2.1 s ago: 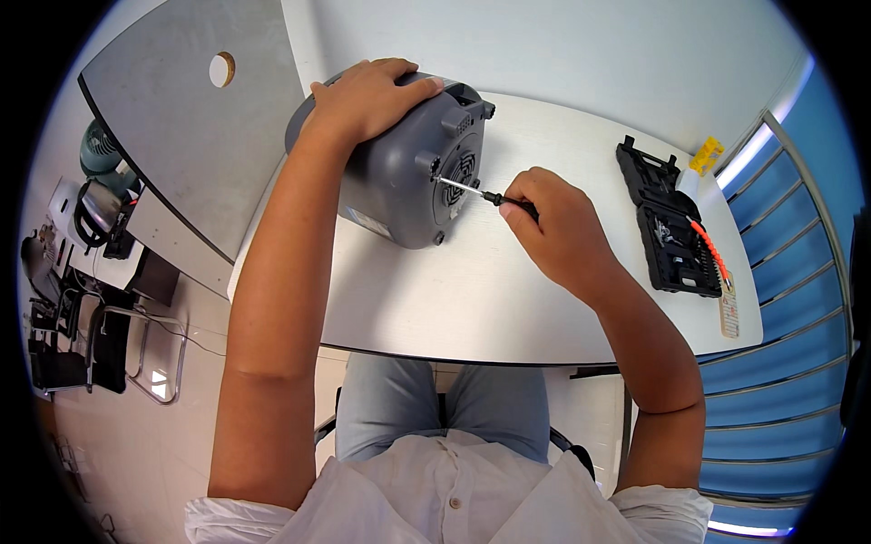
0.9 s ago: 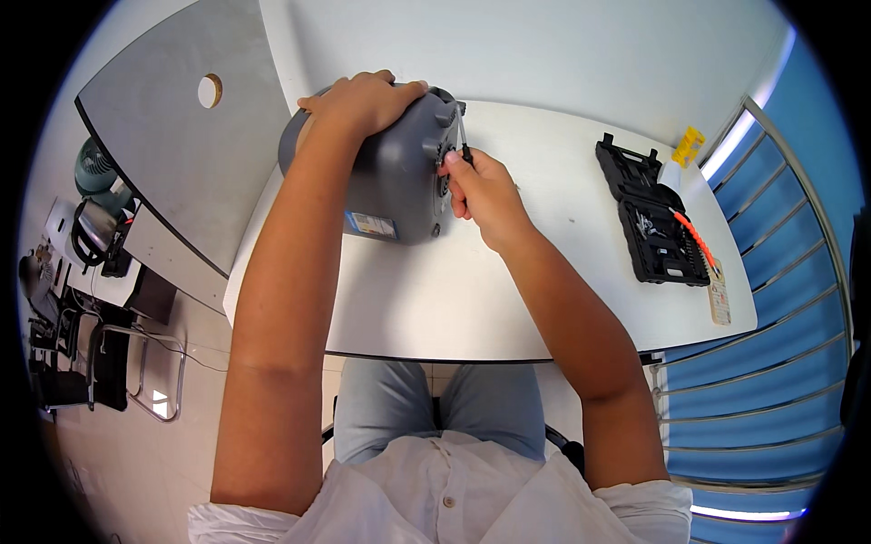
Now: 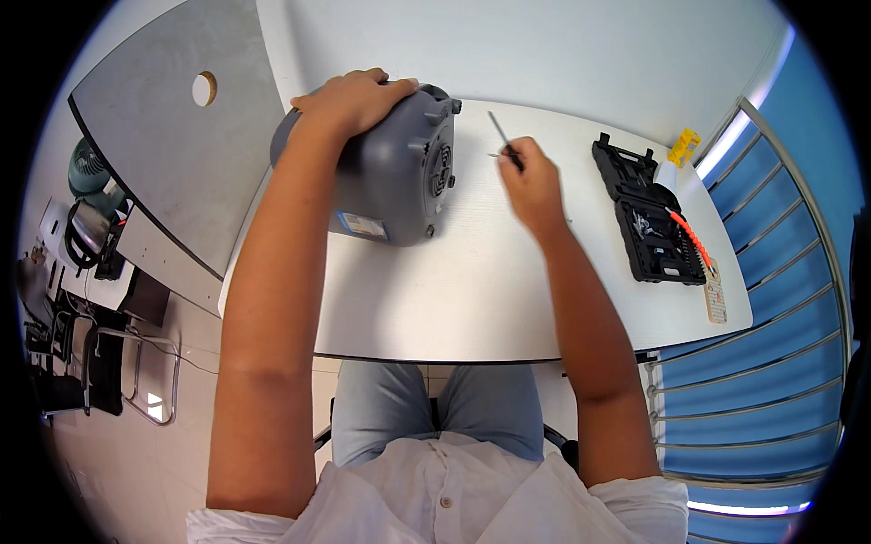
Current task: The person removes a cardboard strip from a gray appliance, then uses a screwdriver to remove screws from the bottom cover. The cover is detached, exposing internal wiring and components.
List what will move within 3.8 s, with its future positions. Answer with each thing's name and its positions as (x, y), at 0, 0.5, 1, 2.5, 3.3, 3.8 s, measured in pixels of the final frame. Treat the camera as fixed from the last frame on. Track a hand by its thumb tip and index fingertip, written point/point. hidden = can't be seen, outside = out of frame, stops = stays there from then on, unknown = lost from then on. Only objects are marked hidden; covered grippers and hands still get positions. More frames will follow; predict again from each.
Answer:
black-handled screwdriver: (509, 148) (548, 190) (547, 171) (464, 167) stops
gray vented bottom cover: (438, 169) (417, 190) (403, 196) (437, 167) stops
small metal screw: (494, 155) (546, 203) hidden (550, 202) stops
left hand: (411, 88)/(377, 82) (390, 91)/(385, 80) (361, 94)/(368, 80) (403, 79)/(384, 83) stops
right hand: (500, 160)/(506, 153) (554, 199)/(555, 197) (548, 179)/(553, 180) (458, 146)/(448, 145) (461, 149)/(461, 136) (459, 143)/(454, 136)

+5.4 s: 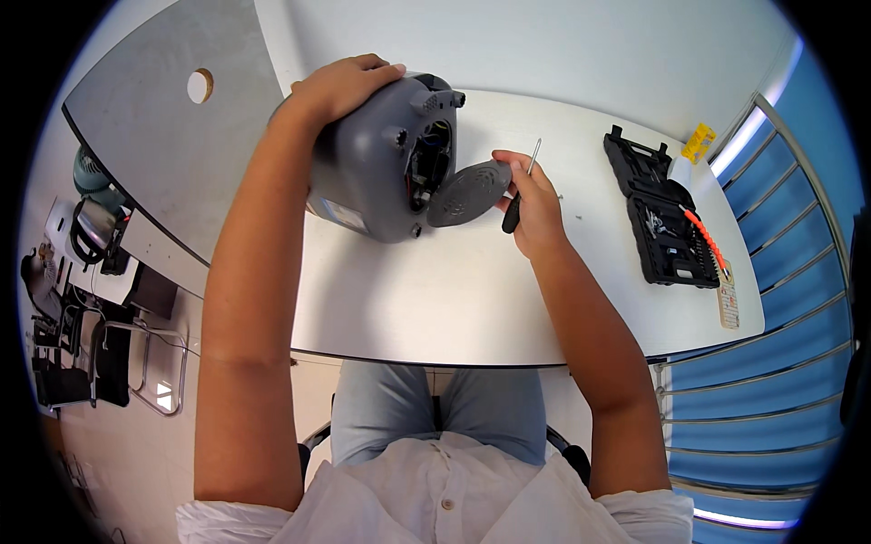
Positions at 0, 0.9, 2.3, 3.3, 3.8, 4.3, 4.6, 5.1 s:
gray rice cooker body: (370, 156) (356, 154) (366, 152) (369, 124) (356, 123) (356, 124) (350, 127) (350, 129)
black-handled screwdriver: (521, 188) (483, 190) (484, 220) (493, 217) (480, 231) (477, 233) (478, 234) (477, 241)
gray vented bottom cover: (470, 193) (441, 235) (438, 250) (422, 221) (402, 228) (402, 230) (392, 236) (386, 245)
left hand: (398, 70)/(385, 74) (240, 122)/(239, 116) (278, 154)/(295, 129) (278, 147)/(311, 131) (285, 138)/(316, 116) (292, 137)/(317, 117) (298, 136)/(319, 115) (302, 137)/(320, 115)
right hand: (516, 162)/(495, 155) (476, 195)/(468, 188) (467, 199)/(457, 174) (478, 202)/(462, 161) (464, 222)/(455, 167) (460, 227)/(449, 172) (458, 234)/(435, 191) (460, 243)/(428, 213)

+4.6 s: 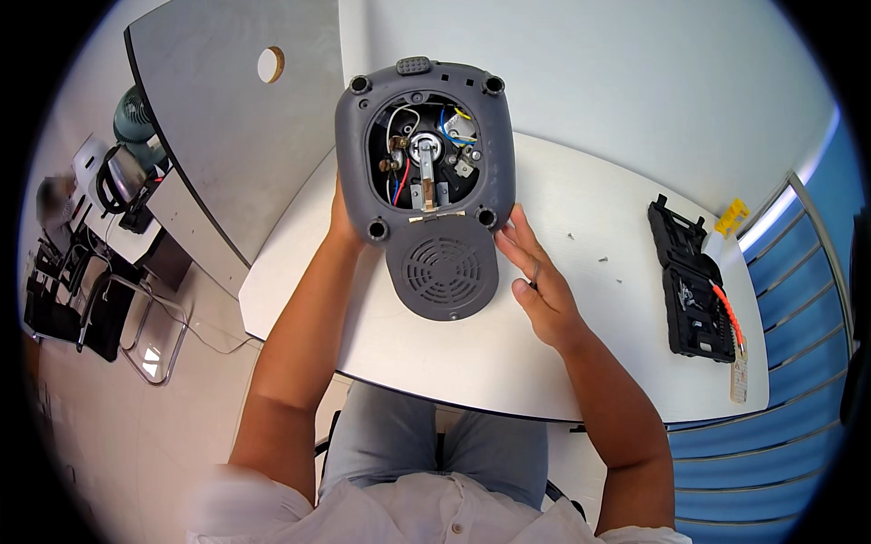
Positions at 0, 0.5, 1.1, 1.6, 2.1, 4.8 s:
black-handled screwdriver: (533, 284) (531, 291) (541, 284) (547, 285) (563, 275) (538, 301)
gray vented bottom cover: (442, 269) (433, 276) (443, 276) (446, 278) (450, 282) (424, 282)
left hand: (366, 145)/(389, 129) (367, 147)/(389, 130) (366, 145)/(391, 127) (363, 144)/(387, 125) (345, 155)/(385, 131) unknown
right hand: (514, 281)/(500, 234) (513, 290)/(488, 255) (522, 277)/(499, 252) (533, 272)/(508, 246) (557, 255)/(530, 231) (523, 295)/(497, 252)

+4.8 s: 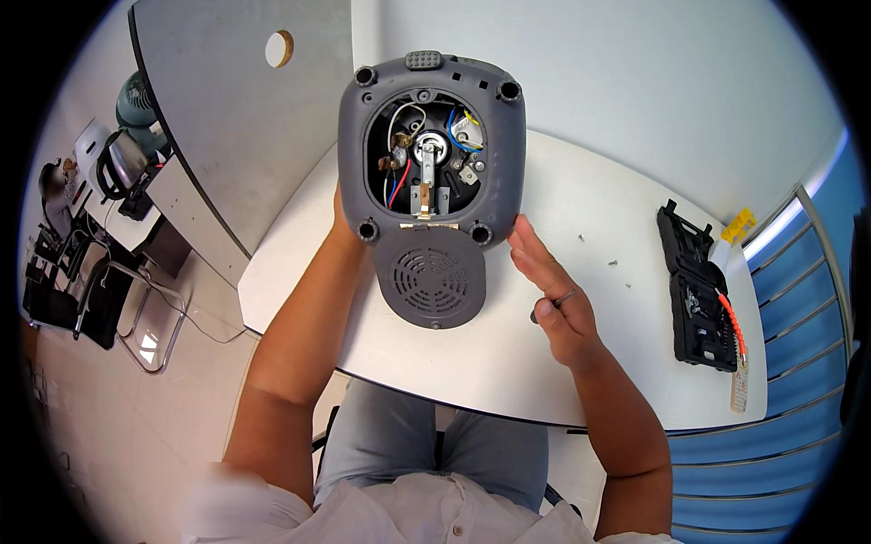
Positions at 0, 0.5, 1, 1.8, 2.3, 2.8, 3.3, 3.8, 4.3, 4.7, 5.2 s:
gray rice cooker body: (431, 147) (431, 147) (437, 145) (448, 147) (452, 158) (468, 174) (478, 178) (458, 166) (444, 148) (435, 143) (435, 142)
black-handled screwdriver: (551, 305) (546, 303) (541, 298) (560, 284) (566, 282) (563, 272) (559, 273) (568, 279) (567, 293) (557, 303) (555, 308)
gray vented bottom cover: (431, 279) (430, 279) (441, 277) (454, 276) (452, 285) (476, 310) (489, 320) (466, 283) (442, 281) (427, 274) (422, 273)
right hand: (535, 298)/(510, 252) (529, 300)/(499, 262) (522, 298)/(497, 263) (554, 269)/(528, 246) (566, 261)/(541, 232) (570, 245)/(545, 237) (566, 244)/(549, 247) (578, 252)/(552, 226) (579, 275)/(556, 225) (559, 300)/(527, 241) (549, 299)/(523, 246)

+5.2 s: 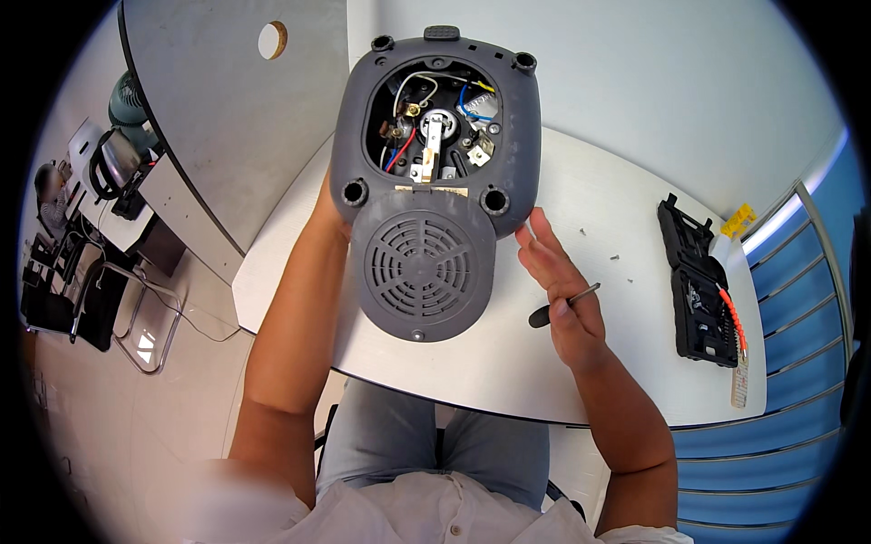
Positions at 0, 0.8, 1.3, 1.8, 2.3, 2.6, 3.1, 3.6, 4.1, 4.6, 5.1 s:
gray rice cooker body: (435, 133) (479, 173) (483, 145) (460, 169) (455, 163) (453, 162) (446, 162) (450, 167) (454, 167) (480, 156) (510, 161)
black-handled screwdriver: (561, 306) (614, 182) (594, 219) (567, 239) (552, 246) (549, 248) (534, 257) (539, 250) (537, 251) (551, 254) (578, 248)
gray vented bottom cover: (422, 269) (551, 205) (515, 271) (469, 304) (459, 295) (456, 295) (437, 293) (452, 298) (452, 311) (467, 309) (510, 285)
left hand: (356, 117)/(406, 117) (380, 134)/(394, 143) (393, 106)/(409, 80) (332, 151)/(378, 77) (340, 115)/(390, 105) (337, 116)/(383, 105) unknown
right hand: (555, 297)/(527, 241) (600, 180)/(575, 169) (587, 202)/(563, 178) (577, 220)/(553, 202) (561, 221)/(547, 190) (558, 222)/(543, 186) (538, 229)/(539, 189) (536, 226)/(538, 188) (532, 229)/(531, 198) (561, 223)/(557, 192) (595, 211)/(571, 199)

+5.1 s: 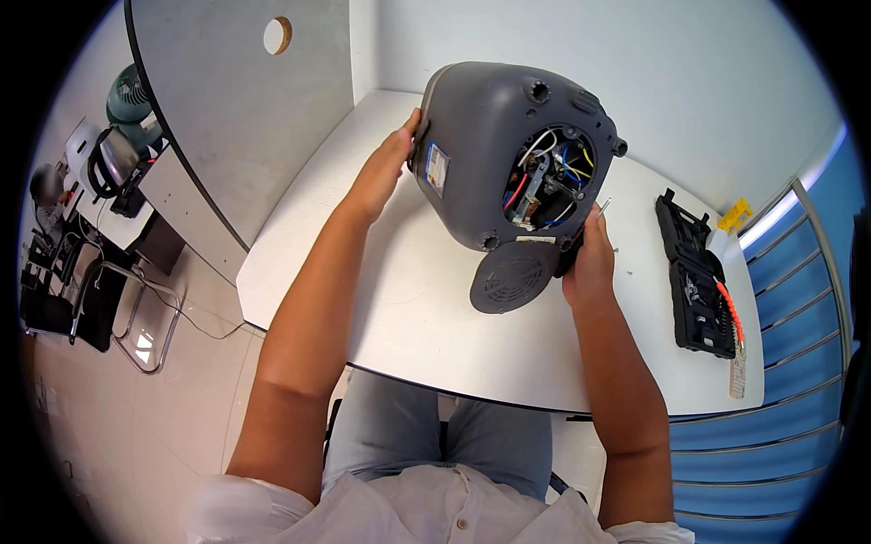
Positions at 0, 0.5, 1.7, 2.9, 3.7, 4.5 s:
gray rice cooker body: (514, 156) (521, 151) (465, 141) (465, 151) (480, 144) (477, 140)
black-handled screwdriver: (580, 241) (585, 239) (553, 237) (553, 233) (573, 226) (573, 234)
gray vented bottom cover: (514, 277) (531, 271) (466, 265) (469, 274) (492, 277) (481, 275)
left hand: (404, 122)/(414, 113) (440, 147)/(422, 108) (384, 124)/(402, 115) (372, 117)/(416, 121) (383, 119)/(412, 124) (382, 117)/(417, 123)
right hand: (597, 206)/(573, 193) (605, 205)/(580, 196) (538, 221)/(555, 177) (539, 222)/(551, 189) (569, 213)/(567, 187) (556, 228)/(565, 185)

